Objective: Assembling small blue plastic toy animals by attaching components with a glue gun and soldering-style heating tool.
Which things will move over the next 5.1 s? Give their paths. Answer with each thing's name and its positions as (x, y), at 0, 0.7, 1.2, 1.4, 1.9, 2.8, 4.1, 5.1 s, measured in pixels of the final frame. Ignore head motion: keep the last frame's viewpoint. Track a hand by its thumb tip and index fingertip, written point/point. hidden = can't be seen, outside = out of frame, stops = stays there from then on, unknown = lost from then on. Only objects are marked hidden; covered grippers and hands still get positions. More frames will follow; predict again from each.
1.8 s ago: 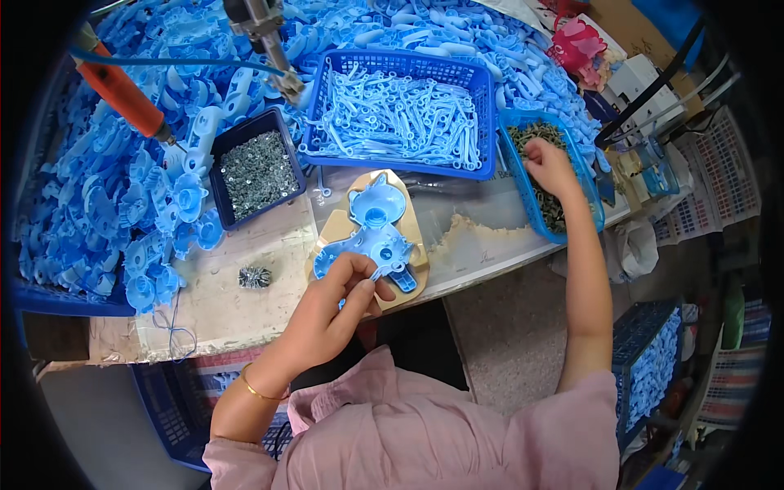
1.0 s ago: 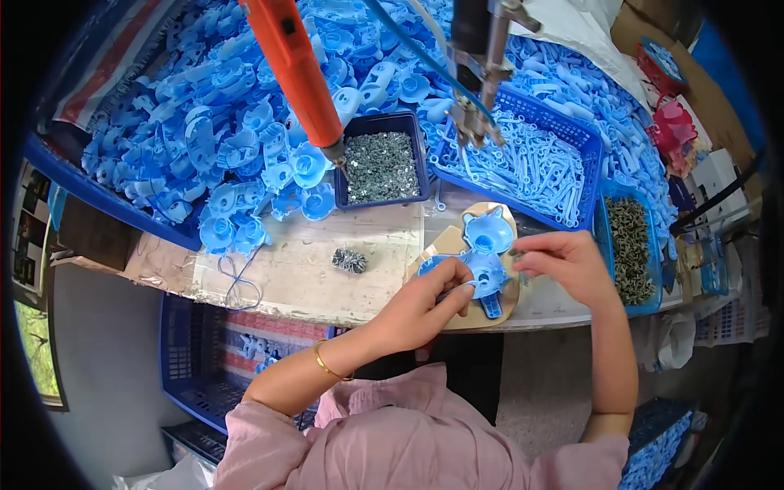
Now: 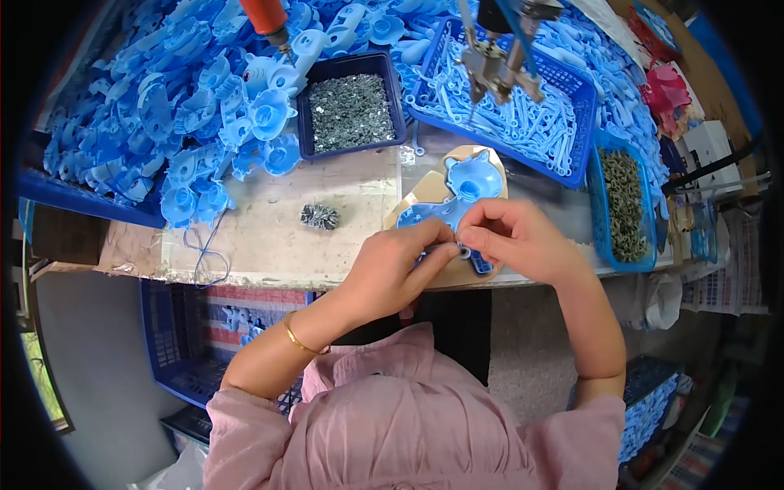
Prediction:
orange electric screwdriver: (263, 15) (263, 15) (263, 15) (263, 15) outside outside (506, 55) (490, 123)
light blue plastic link rod: (458, 250) (447, 228) (449, 231) (450, 233) (447, 232) stops
small metal spring: (461, 241) (474, 226) (472, 227) hidden hidden hidden hidden hidden
left hand: (454, 258)/(446, 250) (427, 234)/(428, 208) (428, 230)/(420, 227) (432, 233)/(424, 228) (347, 142)/(345, 146) (390, 148)/(389, 140) (440, 226)/(425, 213) (436, 247)/(420, 194)
right hand: (461, 241)/(460, 239) (477, 223)/(479, 205) (478, 221)/(478, 210) (480, 225)/(479, 212) outside (390, 54)/(396, 25) (417, 133)/(399, 76) (410, 181)/(412, 158)

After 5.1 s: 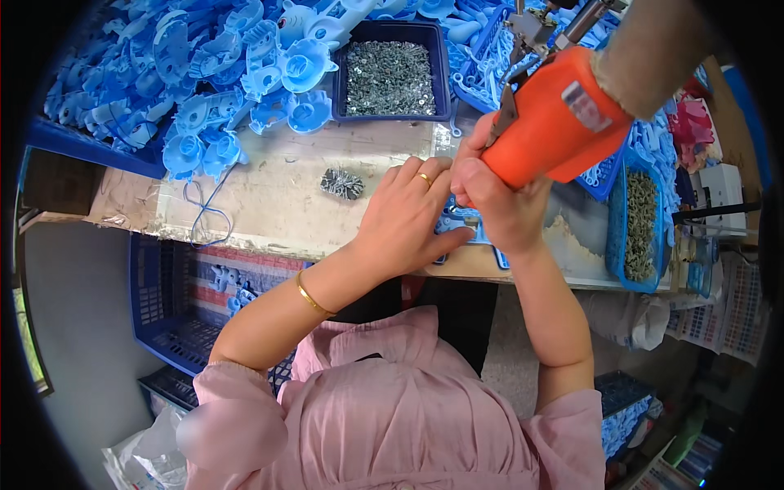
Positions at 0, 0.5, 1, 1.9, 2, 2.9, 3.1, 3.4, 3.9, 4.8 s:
orange electric screwdriver: (554, 122) (503, 36) hidden hidden hidden hidden hidden hidden hidden hidden
black and metal auto-feed screwdriver with blue hose: (545, 22) (545, 22) outside (673, 142) (669, 141) hidden hidden hidden hidden hidden
blue toy animal body shell: (463, 223) (463, 223) (463, 223) (463, 223) (463, 223) (223, 324) hidden hidden hidden hidden
blue toy leg piece: hidden hidden hidden hidden hidden hidden (643, 114) (634, 134) (508, 237) (471, 231)
left hand: (461, 234)/(455, 177) (466, 233)/(442, 166) (463, 257)/(476, 227) (477, 248)/(488, 231) (476, 248)/(487, 231) (217, 345)/(204, 318) (324, 317)/(329, 282) (463, 277)/(501, 234) (486, 255)/(502, 242) (454, 243)/(473, 221)
right hand: (463, 163)/(467, 139) (431, 88)/(433, 48) unknown

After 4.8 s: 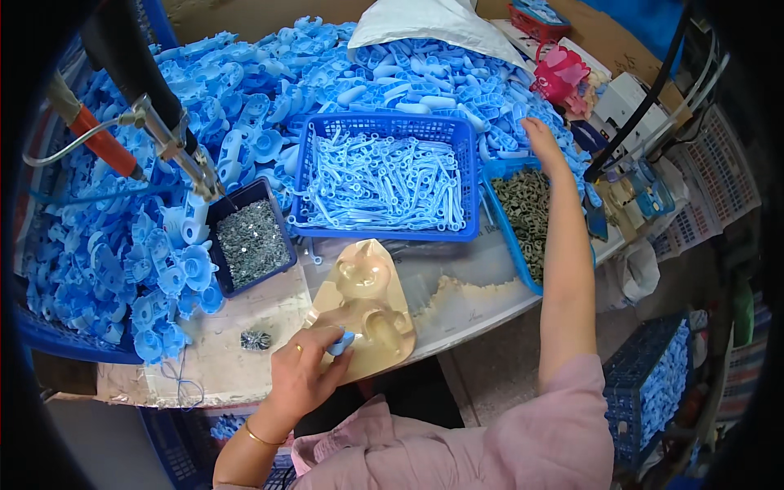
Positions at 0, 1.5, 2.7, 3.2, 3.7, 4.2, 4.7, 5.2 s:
blue toy leg piece: (342, 343) (329, 364) stops
blue toy animal body shell: hidden (182, 268) (358, 310) stops
light blue plastic link rod: hidden hidden hidden hidden hidden (406, 187) (359, 306) (383, 321)
left hand: (346, 352)/(341, 334) (193, 303)/(181, 288) (340, 361)/(311, 313) (340, 360)/(317, 310) (351, 356)/(337, 315) (349, 354)/(337, 321) (352, 333)/(335, 284) (364, 344)/(369, 331)
right hand: (520, 123)/(518, 125) (387, 312)/(375, 303) (389, 348)/(359, 341) (391, 341)/(363, 341) (412, 197)/(416, 189) (406, 183)/(417, 181) (378, 304)/(373, 295) (536, 216)/(533, 203)

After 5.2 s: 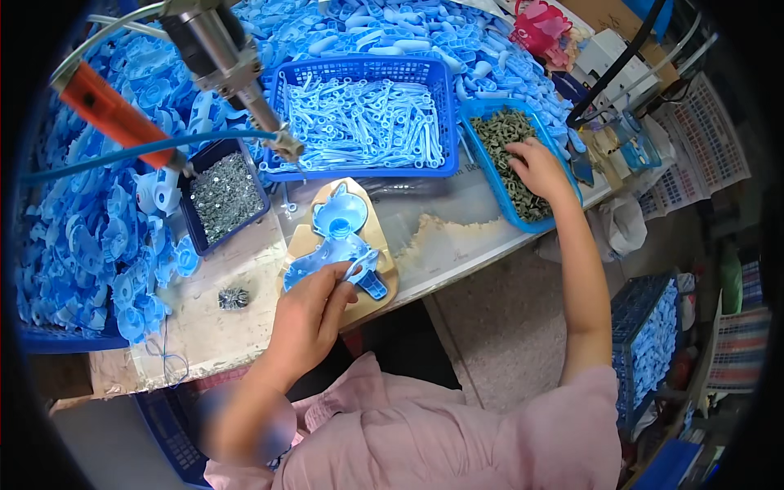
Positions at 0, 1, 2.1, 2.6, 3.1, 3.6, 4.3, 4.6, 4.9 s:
orange electric screwdriver: (116, 116) (116, 116) (116, 116) (116, 116) (116, 116) (116, 116) (93, 139) (140, 120) (174, 115)
light blue plastic link rod: (360, 263) (340, 275) (352, 283) (317, 275) (327, 271) stops
small metal spring: hidden (523, 144) (367, 268) (361, 257) (358, 259) (360, 256) hidden hidden hidden
left hand: (342, 289)/(347, 274) (328, 293)/(340, 289) (349, 288)/(344, 288) (329, 289)/(316, 258) (319, 281)/(307, 262) (319, 277)/(311, 276) (256, 278)/(251, 274) (219, 227)/(210, 229) (235, 212)/(227, 214)
right hand: (516, 157)/(513, 144) (529, 145)/(522, 140) (366, 263)/(370, 271) (363, 256)/(355, 237) (362, 254)/(358, 239) (363, 251)/(360, 242) (71, 147)/(76, 118) (113, 175)/(125, 133) (146, 170)/(159, 129)

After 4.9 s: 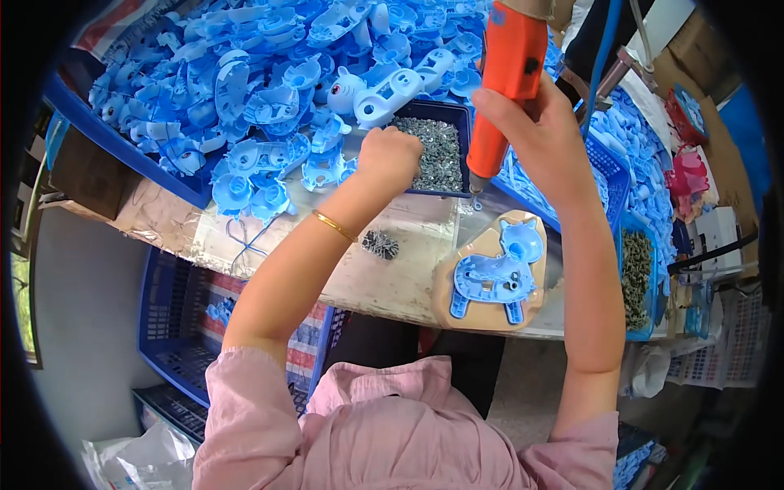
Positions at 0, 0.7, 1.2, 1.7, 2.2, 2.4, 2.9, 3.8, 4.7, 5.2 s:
orange electric screwdriver: (508, 76) (545, 114) (577, 145) (546, 187) (556, 206) (555, 185) (516, 97) (441, 2) stops
black and metal auto-feed screwdriver with blue hose: (600, 55) (600, 55) (600, 55) (600, 55) (600, 55) (600, 55) (600, 55) (638, 149) (636, 189) (635, 194)
left hand: (414, 171)/(404, 167) (472, 247)/(466, 234) (479, 269)/(475, 250) (474, 298)/(473, 241) (473, 298)/(469, 245) (474, 298)/(470, 243) (440, 264)/(408, 282) (494, 289)/(489, 271) (513, 294)/(510, 285) (516, 300)/(514, 281)
right hand: (472, 95)/(481, 69) (497, 137)/(487, 125) (505, 159)/(499, 168) (494, 206)/(487, 196) (497, 213)/(499, 226) (501, 202)/(500, 202) (472, 143)/(487, 109) (670, 90)/(643, 34) (692, 111)/(673, 74) (695, 131)/(675, 88)

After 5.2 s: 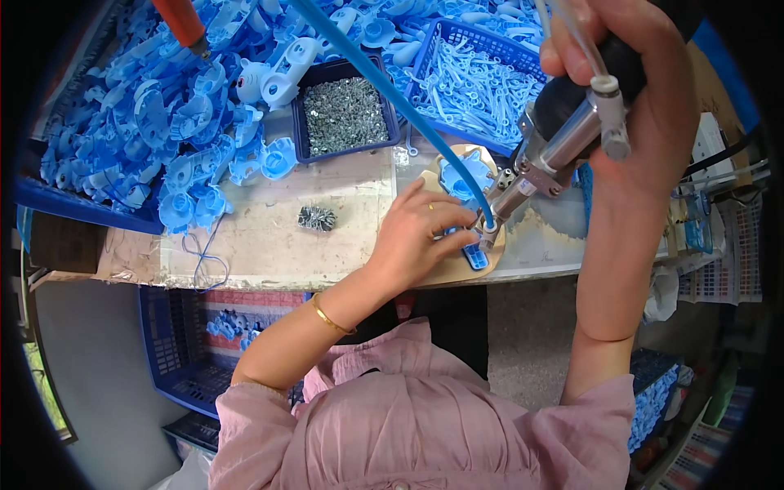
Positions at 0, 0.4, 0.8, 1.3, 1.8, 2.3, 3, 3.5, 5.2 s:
black and metal auto-feed screwdriver with blue hose: (586, 96) (573, 104) (568, 84) outside stops
blue toy leg piece: (475, 256) (475, 256) (475, 256) (277, 377) hidden hidden hidden hidden hidden
blue toy animal body shell: (463, 200) (463, 200) (464, 210) (301, 320) hidden hidden hidden hidden hidden
blue toy leg piece: hidden hidden hidden hidden (601, 122) (494, 220) (441, 215) (414, 228) (400, 261)
left hand: (473, 243)/(466, 222) (461, 260)/(456, 213) (459, 253)/(453, 224) (261, 364)/(257, 341) (326, 332)/(340, 290) (458, 242)/(468, 219) (398, 246)/(416, 224) (380, 261)/(397, 244) (270, 283)/(296, 252)
right hand: outside (541, 51)/(544, 13) outside (599, 106)/(604, 111) (608, 127)/(609, 131) (567, 114)/(562, 114) (599, 96)/(602, 93) (540, 43)/(538, 32) (425, 273)/(441, 191)

